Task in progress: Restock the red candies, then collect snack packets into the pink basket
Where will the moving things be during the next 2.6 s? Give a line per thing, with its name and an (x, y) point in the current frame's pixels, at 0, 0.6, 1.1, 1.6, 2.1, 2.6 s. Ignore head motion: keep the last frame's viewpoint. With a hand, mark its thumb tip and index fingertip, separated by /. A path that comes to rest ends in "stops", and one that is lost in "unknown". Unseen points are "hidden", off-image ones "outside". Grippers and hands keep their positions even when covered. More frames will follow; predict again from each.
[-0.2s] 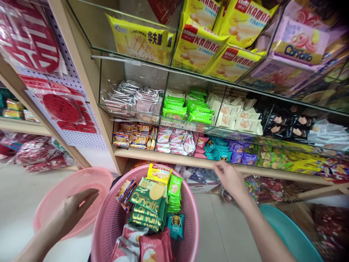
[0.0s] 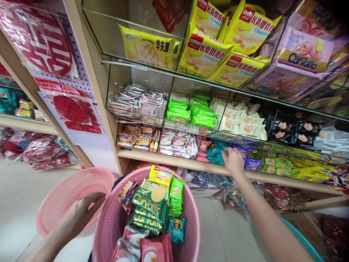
small teal snack packet: hidden hidden (214, 149) (218, 163) (197, 213) (179, 226)
right hand: (224, 151)/(223, 151) (218, 147)/(219, 148) (219, 147)/(219, 148) (228, 163)/(228, 166) (208, 211)/(209, 218) (188, 224)/(188, 234)

